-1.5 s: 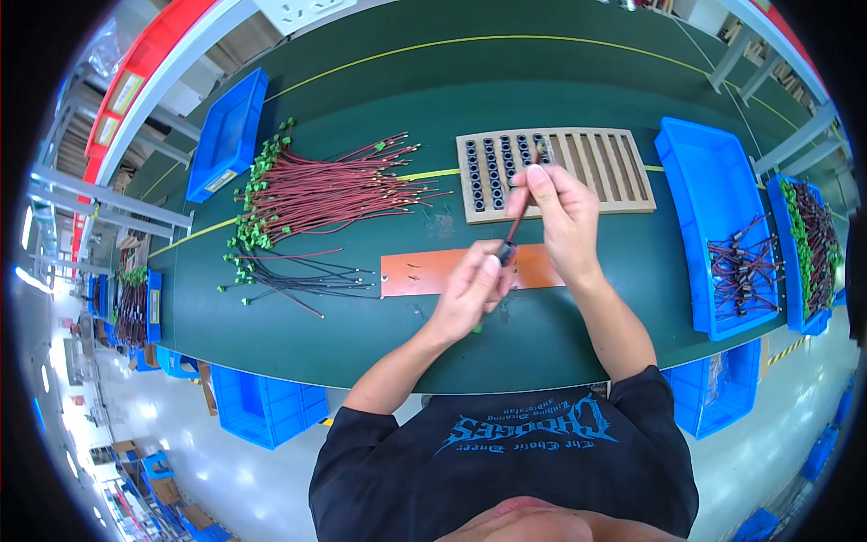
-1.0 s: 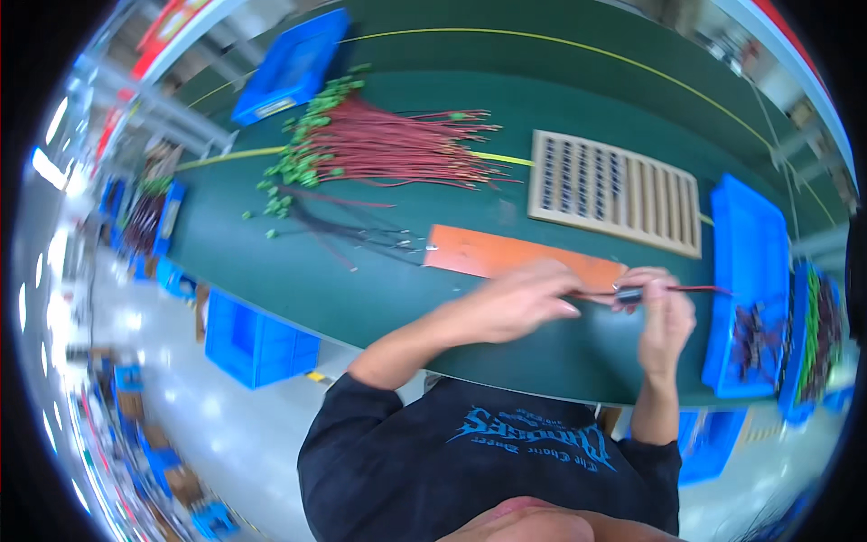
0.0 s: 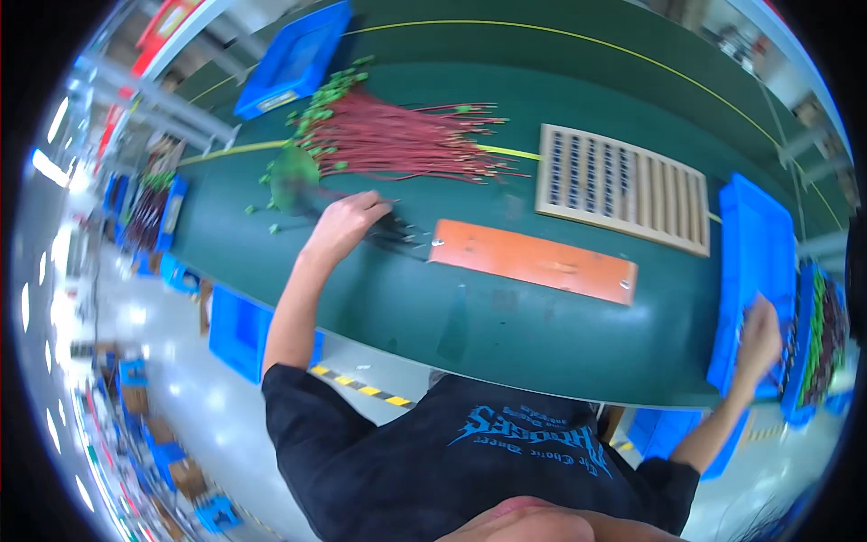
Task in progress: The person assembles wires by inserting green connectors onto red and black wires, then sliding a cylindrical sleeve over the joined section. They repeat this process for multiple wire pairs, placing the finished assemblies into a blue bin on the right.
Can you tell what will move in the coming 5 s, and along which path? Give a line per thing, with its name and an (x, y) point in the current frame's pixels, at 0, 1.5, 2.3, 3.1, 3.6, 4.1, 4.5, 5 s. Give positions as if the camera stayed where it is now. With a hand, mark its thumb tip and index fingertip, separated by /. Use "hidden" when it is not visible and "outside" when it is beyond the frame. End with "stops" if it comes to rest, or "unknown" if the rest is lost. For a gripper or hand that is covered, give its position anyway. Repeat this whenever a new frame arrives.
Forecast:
red and black wire pair with green connectors: (345, 202) (489, 276) (489, 263) (489, 271) (527, 263) (560, 259) (548, 260) (550, 264)
black cylindrical sleeve: (625, 191) (587, 254) (575, 250) (554, 269) (609, 234) (513, 276) (524, 263) (518, 262)
left hand: (368, 221)/(381, 211) (525, 278)/(522, 272) (545, 262)/(550, 261) (547, 279)/(552, 226) (498, 269)/(499, 271) (496, 282)/(499, 278) (467, 259)/(474, 262) (445, 244)/(450, 234)
right hand: (759, 304)/(761, 297) (609, 254)/(597, 244) (596, 252)/(583, 236) (571, 269)/(557, 249) (632, 239)/(613, 224) (535, 271)/(506, 264) (545, 256)/(517, 245) (530, 255)/(508, 245)

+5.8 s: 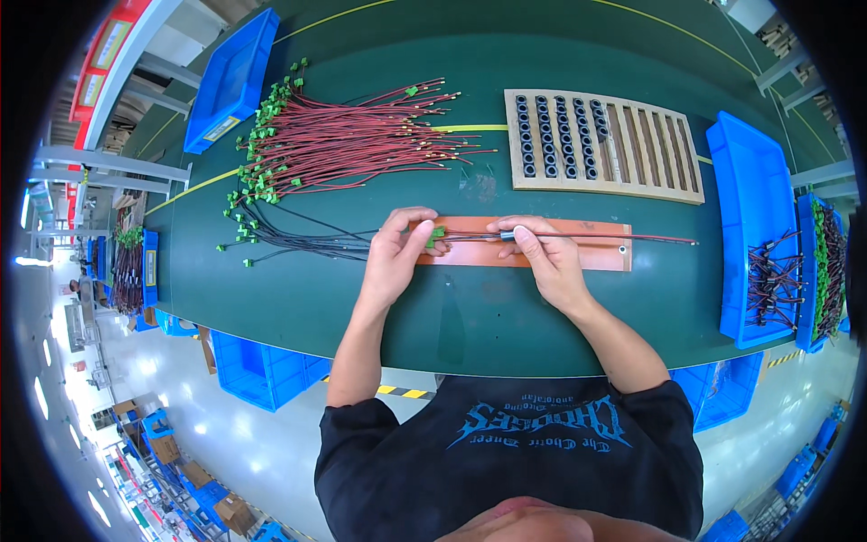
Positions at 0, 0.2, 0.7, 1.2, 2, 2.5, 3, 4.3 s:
red and black wire pair with green connectors: (545, 234) (545, 231) (545, 233) (544, 234) (542, 232) (542, 233) (542, 234) (500, 235)
left hand: (432, 227)/(436, 219) (425, 245)/(430, 232) (423, 244)/(430, 234) (431, 241)/(436, 237) (428, 235)/(435, 224) (427, 230)/(428, 216) (430, 236)/(425, 210) (421, 195)/(437, 161)
right hand: (518, 232)/(498, 229) (522, 226)/(500, 224) (522, 228)/(500, 225) (522, 231)/(502, 227) (521, 230)/(504, 227) (520, 231)/(504, 226) (520, 232)/(504, 223) (493, 239)/(504, 251)

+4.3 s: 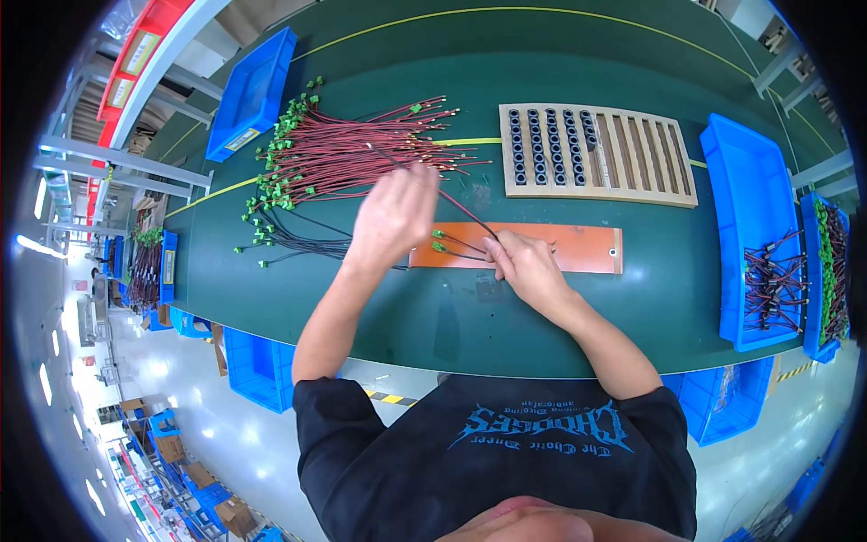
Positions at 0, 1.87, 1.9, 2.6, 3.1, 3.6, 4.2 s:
red and black wire pair with green connectors: (493, 240) (530, 232) (530, 232) (533, 237) (532, 231) (532, 232) (540, 246)
left hand: (420, 203)/(433, 171) (517, 238)/(514, 230) (517, 238)/(514, 231) (514, 237)/(518, 232) (509, 231)/(510, 227) (508, 232)/(512, 227) (526, 246)/(529, 245)
right hand: (487, 245)/(499, 256) (555, 231)/(566, 227) (555, 231)/(566, 227) (557, 231)/(571, 228) (559, 229)/(571, 227) (558, 229)/(570, 227) (559, 235)/(575, 232)

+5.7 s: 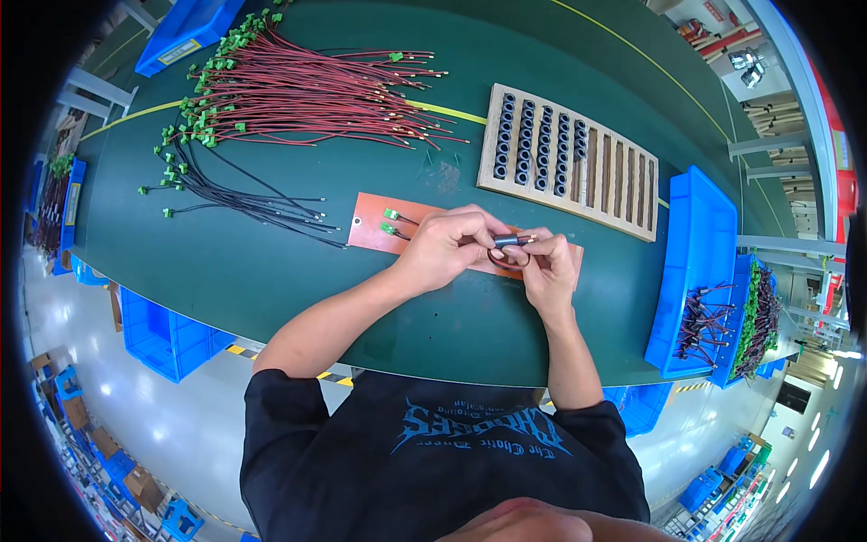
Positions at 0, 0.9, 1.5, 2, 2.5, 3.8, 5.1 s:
left hand: (483, 246)/(488, 247) (484, 246)/(487, 241) (484, 249)/(488, 243) (500, 253)/(499, 255) (501, 261)/(498, 260) (499, 256)/(502, 260) (480, 256)/(493, 244)
right hand: (510, 246)/(524, 244) (564, 234)/(565, 236) (532, 254)/(537, 238) (539, 253)/(520, 251) (533, 253)/(517, 244) (525, 253)/(509, 251) (528, 252)/(536, 259)

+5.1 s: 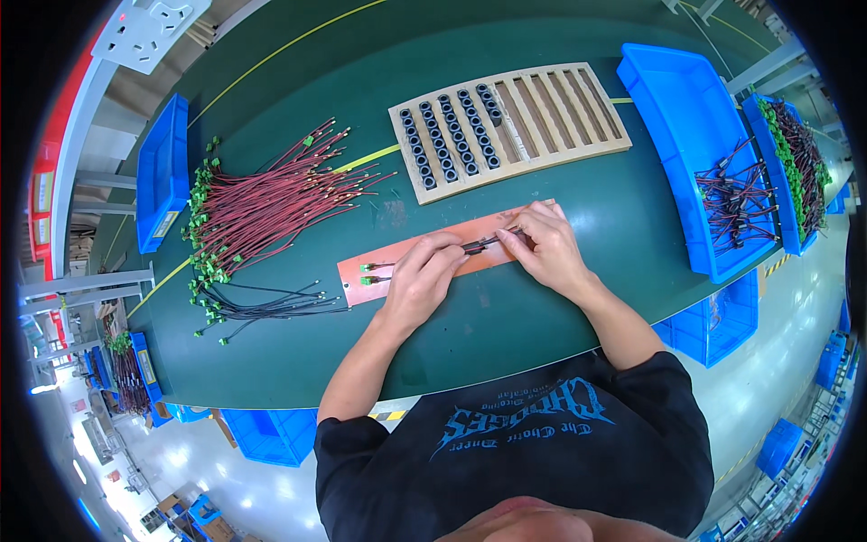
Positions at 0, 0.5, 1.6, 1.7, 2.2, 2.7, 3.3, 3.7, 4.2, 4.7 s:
left hand: (461, 260)/(463, 246) (461, 260)/(461, 250) (472, 256)/(462, 252) (472, 257)/(462, 253) (472, 256)/(462, 232) (379, 297)/(363, 262) (476, 263)/(469, 235) (468, 259)/(466, 245) (503, 231)/(506, 216) (516, 239)/(505, 241)
right hand: (504, 233)/(515, 236) (504, 233)/(515, 236) (508, 229)/(515, 230) (511, 227)/(515, 227) (522, 223)/(530, 224) (523, 226)/(532, 228) (520, 227)/(529, 228) stops

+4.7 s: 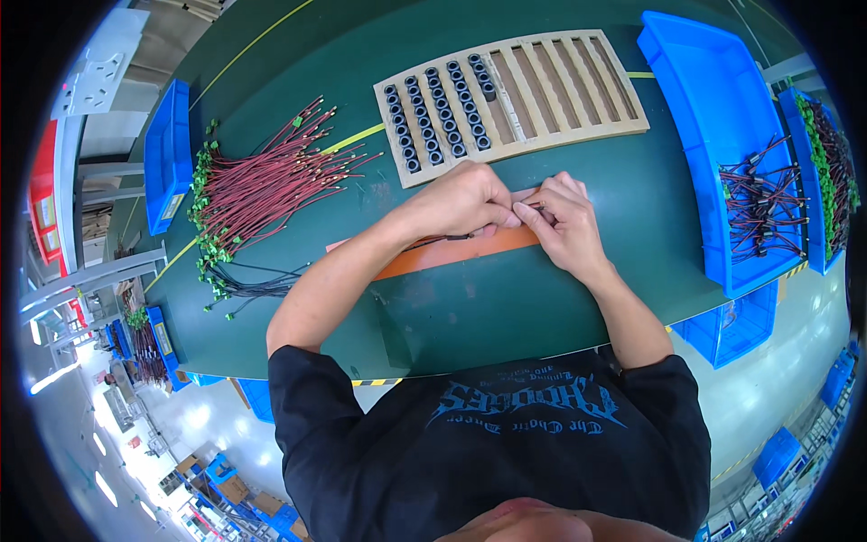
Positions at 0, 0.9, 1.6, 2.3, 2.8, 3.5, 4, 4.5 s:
red and black wire pair with green connectors: (461, 236) (462, 232) (459, 228) (437, 240) (443, 225) (466, 264) (484, 268) (477, 265)
black cylindrical sleeve: (461, 234) (460, 232) (461, 228) (454, 225) (448, 222) (470, 261) (485, 267) (478, 262)
left hand: (512, 224)/(501, 225) (480, 217)/(480, 199) (466, 232)/(464, 216) (441, 240)/(438, 237) (437, 230)/(444, 218) (471, 272)/(484, 251) (484, 271)/(502, 258) (451, 239)/(502, 251)
right hand: (520, 210)/(524, 207) (519, 205)/(528, 206) (523, 208)/(531, 203) (452, 244)/(465, 218) (490, 200)/(499, 186) (465, 208)/(452, 215) (495, 189)/(477, 199) (503, 183)/(480, 213)

